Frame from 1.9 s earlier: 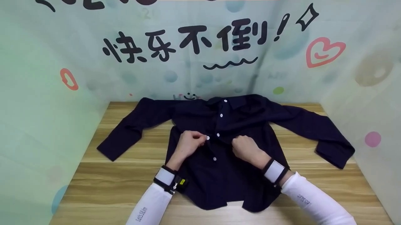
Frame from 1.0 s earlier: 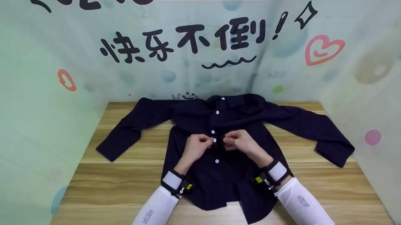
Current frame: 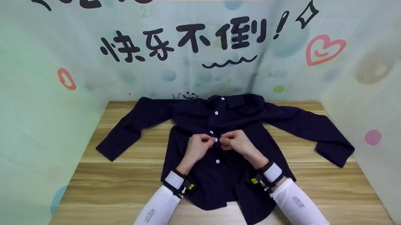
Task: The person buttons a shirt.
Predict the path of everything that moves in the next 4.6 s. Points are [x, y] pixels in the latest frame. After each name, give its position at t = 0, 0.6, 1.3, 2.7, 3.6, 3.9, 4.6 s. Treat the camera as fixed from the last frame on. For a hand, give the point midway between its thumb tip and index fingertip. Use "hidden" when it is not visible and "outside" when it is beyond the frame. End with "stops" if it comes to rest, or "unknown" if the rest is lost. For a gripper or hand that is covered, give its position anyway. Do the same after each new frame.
left hand: [213, 135] [214, 135] [214, 134] [213, 133] [214, 133] [214, 135] [202, 150]
right hand: [218, 135] [218, 135] [217, 136] [216, 134] [217, 135] [218, 136] [228, 147]

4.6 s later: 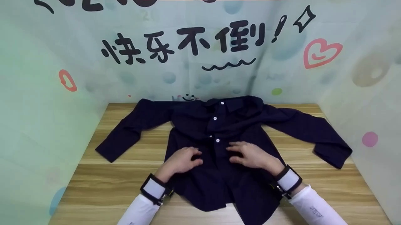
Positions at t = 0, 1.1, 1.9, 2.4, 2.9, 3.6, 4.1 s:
left hand: [201, 152] [216, 149] [196, 153] [197, 152] [194, 157] [192, 144] [202, 144]
right hand: [227, 149] [224, 136] [225, 135] unknown

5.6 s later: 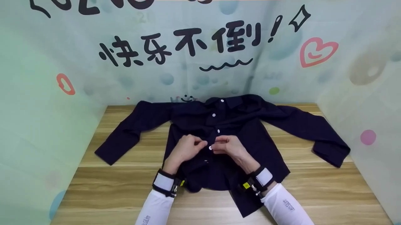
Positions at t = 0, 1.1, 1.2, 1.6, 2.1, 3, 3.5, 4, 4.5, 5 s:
left hand: [205, 139] [208, 141] [205, 140] [199, 137] [198, 138] [205, 139] [211, 138] stops
right hand: [211, 140] [212, 139] [213, 138] [220, 151] [216, 148] [226, 136] [221, 135] [218, 137] stops

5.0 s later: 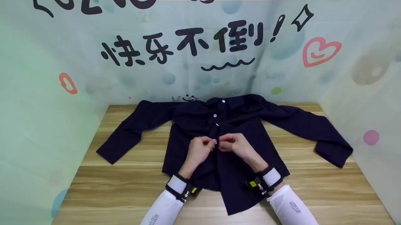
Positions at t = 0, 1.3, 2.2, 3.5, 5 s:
left hand: [214, 137] [214, 137] [214, 140] [202, 144] [186, 141]

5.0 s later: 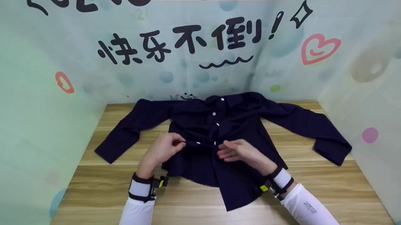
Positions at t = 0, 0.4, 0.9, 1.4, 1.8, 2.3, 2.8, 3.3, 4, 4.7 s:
left hand: [184, 140] [194, 149] [198, 156] [201, 147] [207, 143] [197, 144] [197, 144] [195, 145] [194, 144] [200, 147]
right hand: [220, 141] [208, 141] [203, 146] [207, 145] [208, 144] [211, 154] [212, 162] [213, 160] [215, 158] [224, 148]

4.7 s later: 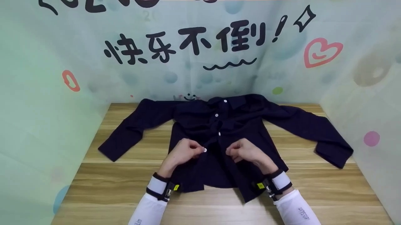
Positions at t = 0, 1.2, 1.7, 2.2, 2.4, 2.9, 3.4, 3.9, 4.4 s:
left hand: [203, 146] [215, 147] [214, 147] [211, 144] [211, 146] [212, 147] [212, 142] [213, 144] [214, 145]
right hand: [226, 149] [218, 141] [218, 141] [215, 144] [214, 145] [214, 144] [219, 140] [216, 145] [216, 145]

